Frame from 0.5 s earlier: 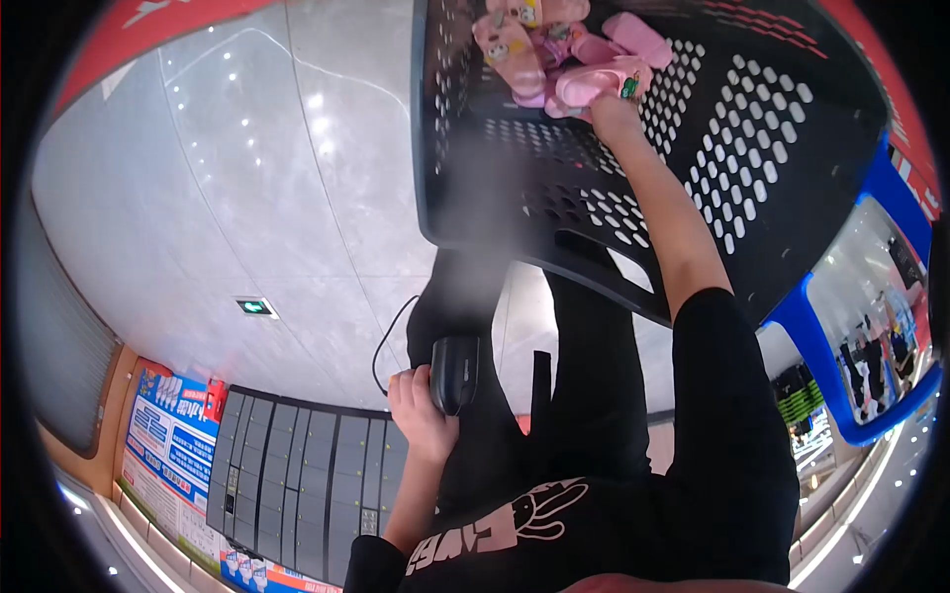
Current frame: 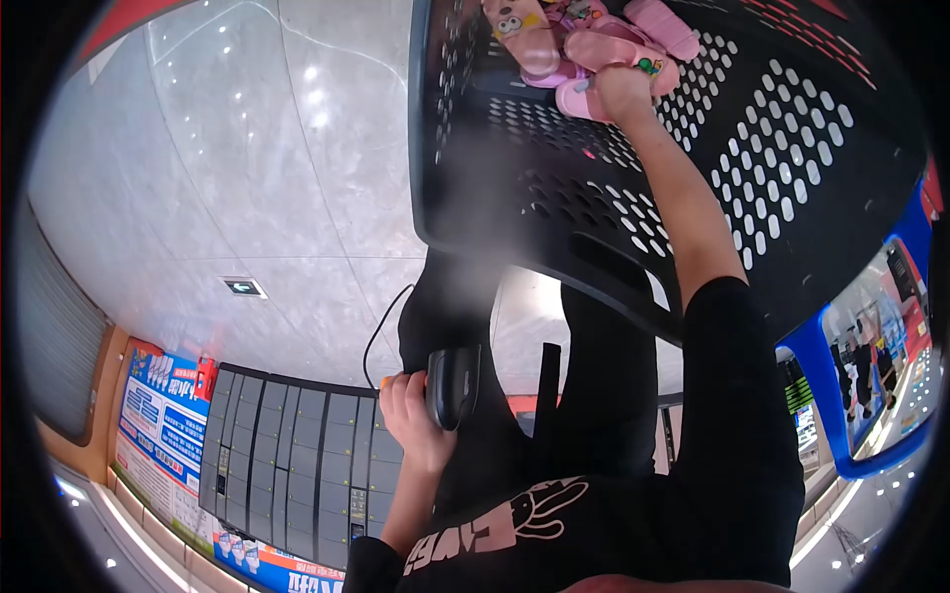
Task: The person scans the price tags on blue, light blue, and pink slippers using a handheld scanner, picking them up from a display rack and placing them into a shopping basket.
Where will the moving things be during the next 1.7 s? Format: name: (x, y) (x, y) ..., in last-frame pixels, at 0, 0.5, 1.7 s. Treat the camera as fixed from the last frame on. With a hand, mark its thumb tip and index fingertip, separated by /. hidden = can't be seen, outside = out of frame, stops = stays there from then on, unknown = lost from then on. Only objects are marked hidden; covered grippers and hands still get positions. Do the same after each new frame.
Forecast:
pair of pink slippers: (612, 68) (647, 167) hidden
black handheld barcode scanner: (451, 385) (458, 361) hidden
right hand: (608, 87)/(609, 86) (625, 262)/(639, 214) unknown

